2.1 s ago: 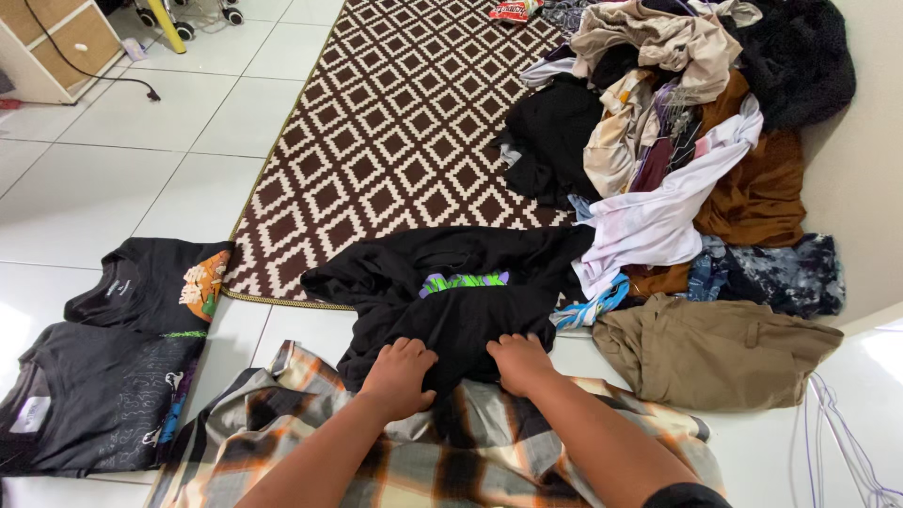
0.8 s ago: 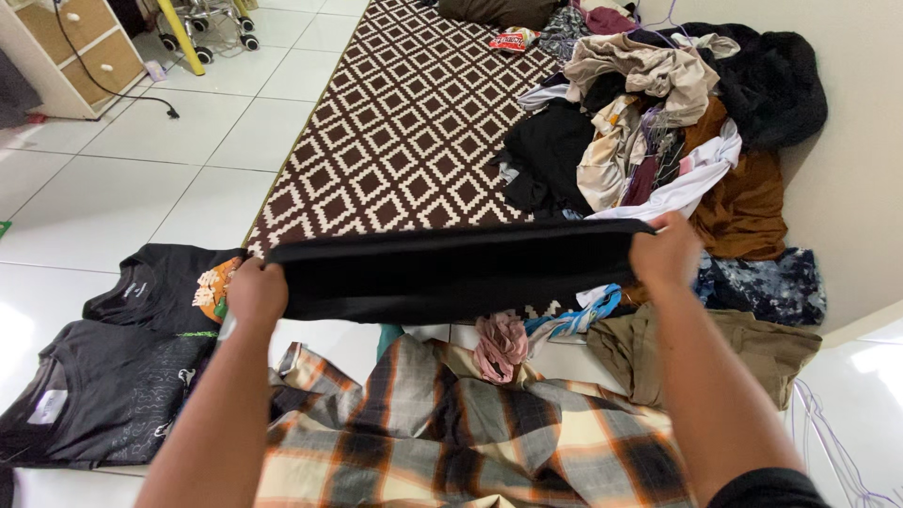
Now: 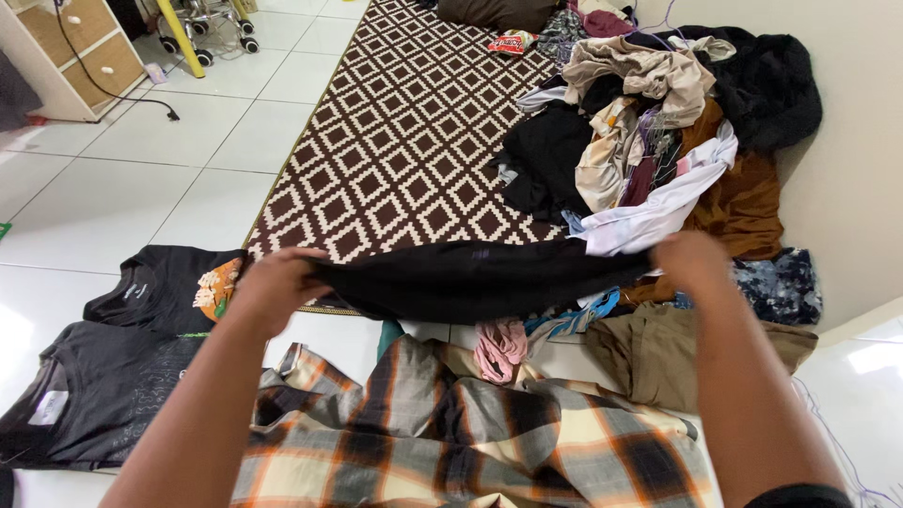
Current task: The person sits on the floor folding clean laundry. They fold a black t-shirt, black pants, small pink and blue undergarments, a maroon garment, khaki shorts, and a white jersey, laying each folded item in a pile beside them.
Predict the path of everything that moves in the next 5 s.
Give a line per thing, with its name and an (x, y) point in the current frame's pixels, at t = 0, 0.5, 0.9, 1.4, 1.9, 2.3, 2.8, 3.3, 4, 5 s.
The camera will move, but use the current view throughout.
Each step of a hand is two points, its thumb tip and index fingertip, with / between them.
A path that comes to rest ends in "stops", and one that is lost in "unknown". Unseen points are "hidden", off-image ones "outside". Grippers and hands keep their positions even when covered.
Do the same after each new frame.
black t-shirt with purple lettering and cartoon print: (473, 279) (461, 292) (483, 287) (532, 259) (505, 167) (482, 252) (506, 279) (525, 288) (488, 282) (443, 263)
left hand: (321, 272)/(331, 264) (431, 287)/(443, 268) (446, 322)/(429, 290) (341, 278)/(353, 259) (299, 192)/(261, 151) (251, 224)/(247, 212) (331, 281)/(354, 295) (320, 346)/(326, 281) (283, 280)/(267, 253) (264, 376)/(286, 352)
right hand: (656, 245)/(659, 252) (469, 298)/(464, 272) (519, 248)/(518, 240) (682, 102)/(682, 116) (821, 42)/(801, 70) (687, 119)/(698, 132) (706, 126)/(697, 119) (740, 117)/(725, 123) (673, 135)/(664, 134) (605, 309)/(608, 305)

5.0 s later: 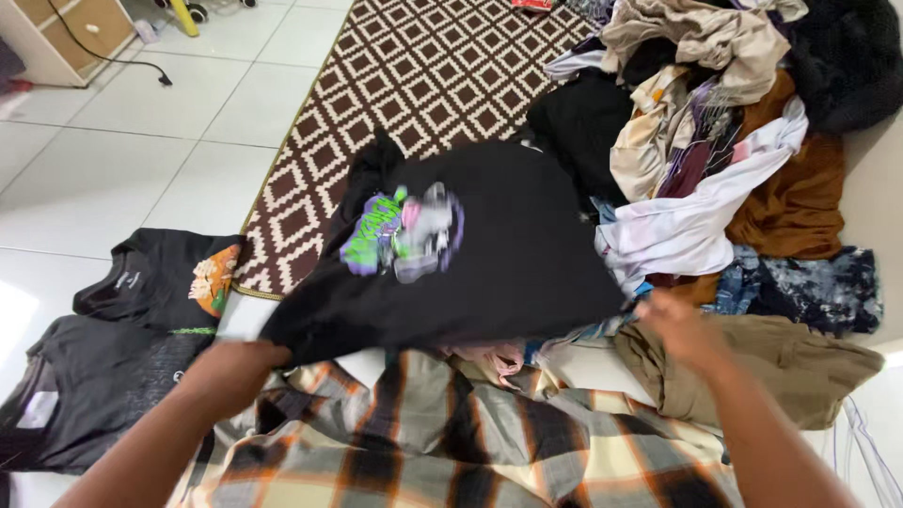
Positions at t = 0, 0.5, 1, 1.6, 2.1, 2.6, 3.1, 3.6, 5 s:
black t-shirt with purple lettering and cartoon print: (459, 254) (447, 236) (445, 225) (450, 204) (483, 262) (475, 291) (441, 94) (451, 243) (433, 267)
left hand: (265, 380)/(288, 352) (278, 230)/(275, 223) (314, 254)/(302, 257) (233, 208)/(246, 214) (239, 223)/(232, 201) (254, 274)/(261, 268) unknown
right hand: (638, 306)/(641, 300) (611, 237)/(601, 240) (571, 264)/(579, 269) (662, 218)/(655, 217) (791, 142)/(783, 149) (723, 167)/(733, 159) (763, 14)/(770, 11) (622, 273)/(628, 271) (487, 317)/(484, 289)

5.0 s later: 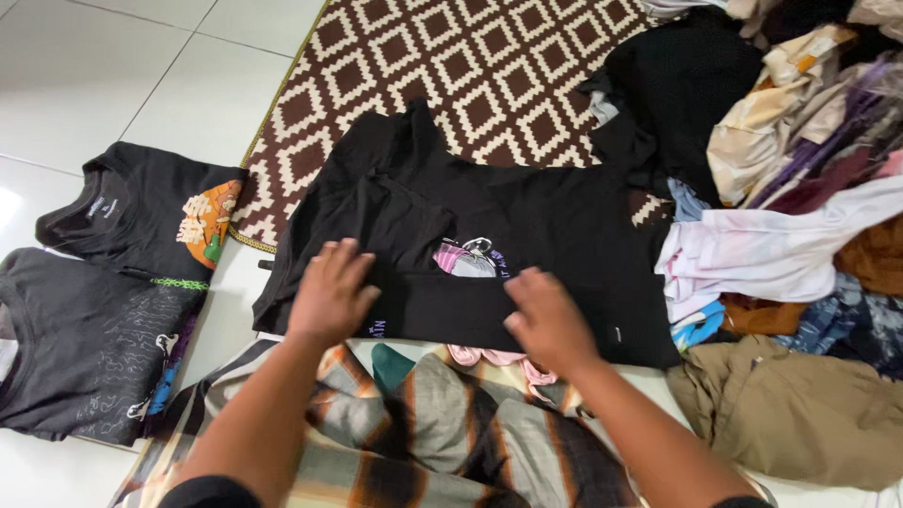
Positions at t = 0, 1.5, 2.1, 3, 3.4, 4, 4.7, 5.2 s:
black t-shirt with purple lettering and cartoon print: (466, 247) (456, 242) (466, 242) (466, 248) (473, 295) (460, 294) (462, 294) (467, 293)
left hand: (367, 293)/(358, 260) (321, 273)/(308, 243) (366, 290)/(345, 243) (322, 136)/(305, 133) (303, 277)/(291, 268) (292, 225)/(287, 208) (298, 224)/(302, 214) (310, 221)/(306, 212)
right hand: (520, 319)/(521, 284) (429, 304)/(419, 301) (440, 303)/(441, 270) (630, 180)/(633, 167) (659, 312)/(647, 303) (641, 254)/(659, 251) (640, 247)/(656, 247) (651, 244)/(657, 240)

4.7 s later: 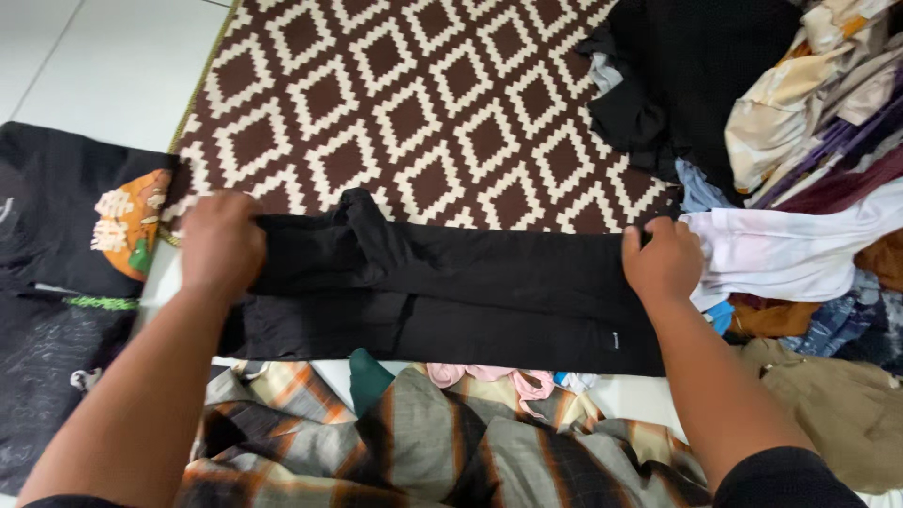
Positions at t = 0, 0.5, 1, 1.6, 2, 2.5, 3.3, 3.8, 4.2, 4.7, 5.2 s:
black t-shirt with purple lettering and cartoon print: (444, 294) (450, 294) (447, 292) (432, 305) (434, 302) (427, 289) (418, 303) (428, 301) (425, 302) (432, 293) (434, 290)
left hand: (248, 222)/(252, 208) (262, 220)/(256, 207) (277, 282)/(257, 269) (295, 291)/(300, 274) (285, 315)/(296, 275) (276, 328)/(298, 297) (307, 318)/(289, 294) (271, 284)/(281, 286) (280, 283)/(282, 284) (280, 280)/(261, 262) (280, 270)/(247, 250)
right hand: (638, 233)/(656, 232) (651, 230)/(658, 226) (364, 222)/(376, 196) (352, 292)/(347, 283) (341, 295)/(348, 294) (331, 332)/(353, 334) (330, 235)/(329, 243) (369, 297)/(388, 285) (364, 276)/(384, 264) (373, 262)/(389, 230) (386, 250)/(409, 240)

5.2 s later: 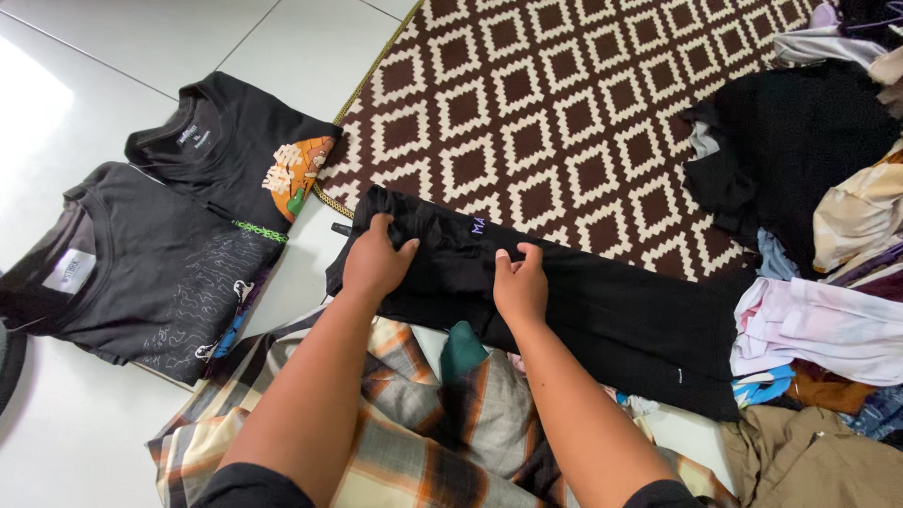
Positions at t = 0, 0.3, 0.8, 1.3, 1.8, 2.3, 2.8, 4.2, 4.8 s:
black t-shirt with purple lettering and cartoon print: (533, 299) (536, 300) (536, 297) (537, 296) (534, 295) (538, 306) (538, 306) (505, 297) (497, 296)
left hand: (412, 247)/(388, 223) (414, 226)/(405, 228) (406, 232)/(394, 219) (455, 284)/(429, 232) (460, 289)/(445, 228) (421, 251)/(406, 213) (430, 252)/(414, 212) (622, 349)/(611, 308) (620, 328)/(623, 290)
right hand: (499, 254)/(518, 251) (492, 254)/(503, 259) (490, 252)/(511, 233) (441, 243)/(446, 230) (483, 229)/(482, 217) (537, 292)/(557, 261) (696, 362)/(748, 351) (627, 333)/(647, 304) (645, 343)/(658, 354)

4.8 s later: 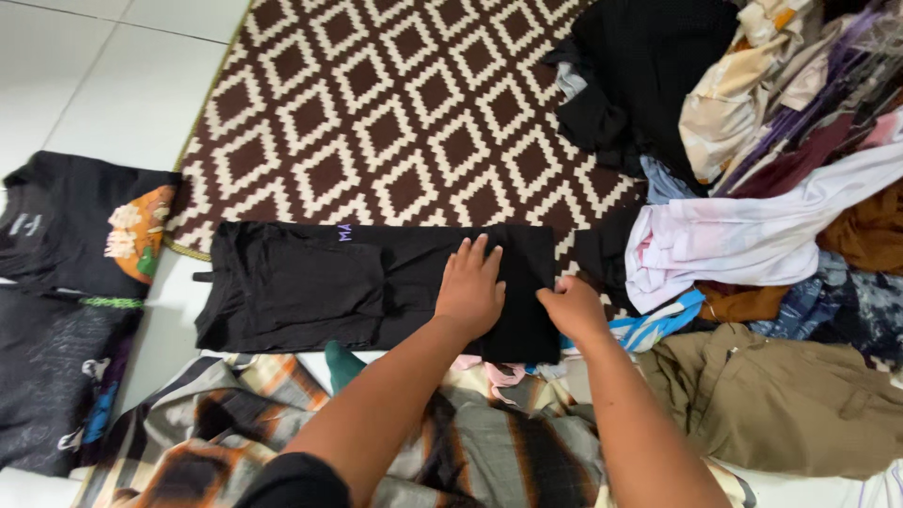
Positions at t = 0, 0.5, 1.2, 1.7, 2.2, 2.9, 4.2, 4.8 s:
black t-shirt with purple lettering and cartoon print: (381, 289) (336, 286) (296, 276) (295, 266) (292, 278) (57, 389) outside hidden
left hand: (504, 284)/(498, 246) (391, 259)/(394, 265) (249, 263)/(242, 243) (290, 276)/(262, 228) (276, 266)/(254, 255) (24, 350)/(77, 312) (43, 336)/outside (573, 344)/(563, 305)
right hand: (540, 290)/(558, 297) (419, 274)/(426, 266) (334, 292)/(331, 249) (321, 301)/(322, 254) (339, 275)/(358, 259) (158, 380)/(174, 334) (72, 370)/(65, 298) (597, 331)/(626, 294)

